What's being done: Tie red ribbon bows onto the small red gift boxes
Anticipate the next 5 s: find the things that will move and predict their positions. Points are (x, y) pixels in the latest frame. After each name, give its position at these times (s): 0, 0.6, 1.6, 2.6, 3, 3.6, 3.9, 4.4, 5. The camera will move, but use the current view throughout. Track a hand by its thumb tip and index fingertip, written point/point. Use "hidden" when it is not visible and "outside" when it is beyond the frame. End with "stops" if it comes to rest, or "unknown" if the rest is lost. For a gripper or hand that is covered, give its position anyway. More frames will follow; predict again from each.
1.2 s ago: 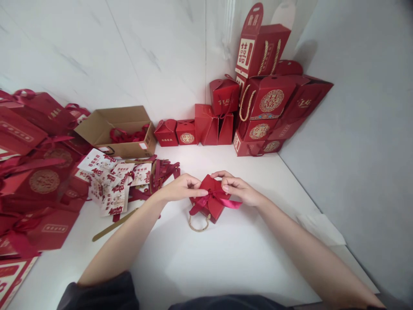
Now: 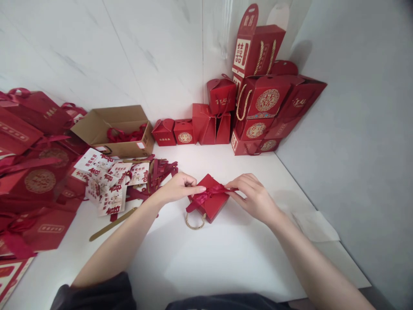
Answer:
small red gift box with gold ring handle: (209, 198) (211, 198) (210, 200) (211, 189) (211, 190) (214, 195) (213, 195) (213, 196) (214, 191)
red satin ribbon bow: (211, 192) (212, 192) (212, 193) (215, 185) (211, 185) (214, 190) (213, 190) (213, 190) (216, 183)
left hand: (206, 190)/(190, 195) (210, 189)/(190, 194) (211, 196)/(192, 196) (213, 189)/(190, 188) (213, 190)/(193, 192) (215, 199)/(195, 192) (213, 200)/(192, 190) (209, 195)/(195, 193) (205, 190)/(208, 171)
right hand: (230, 192)/(228, 191) (234, 213)/(234, 210) (216, 187)/(226, 196) (206, 207)/(201, 210) (214, 214)/(207, 211) (214, 182)/(221, 189) (219, 186)/(229, 189) (225, 185)/(231, 191) (229, 179)/(224, 191)

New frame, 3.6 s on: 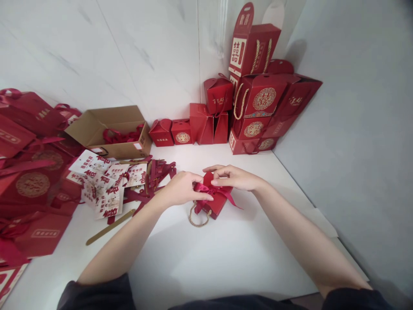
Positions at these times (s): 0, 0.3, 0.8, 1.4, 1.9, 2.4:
red satin ribbon bow: (212, 189) (212, 190) (212, 190) (214, 182) stops
left hand: (214, 199)/(194, 192) (212, 199)/(190, 190) (208, 195)/(194, 193) (204, 190)/(207, 171) (201, 197)/(198, 177) (202, 183)/(201, 174)
right hand: (212, 181)/(220, 188) (218, 186)/(228, 189) (223, 184)/(230, 190) (227, 179)/(223, 190) (228, 174)/(222, 185) (236, 170)/(233, 176)

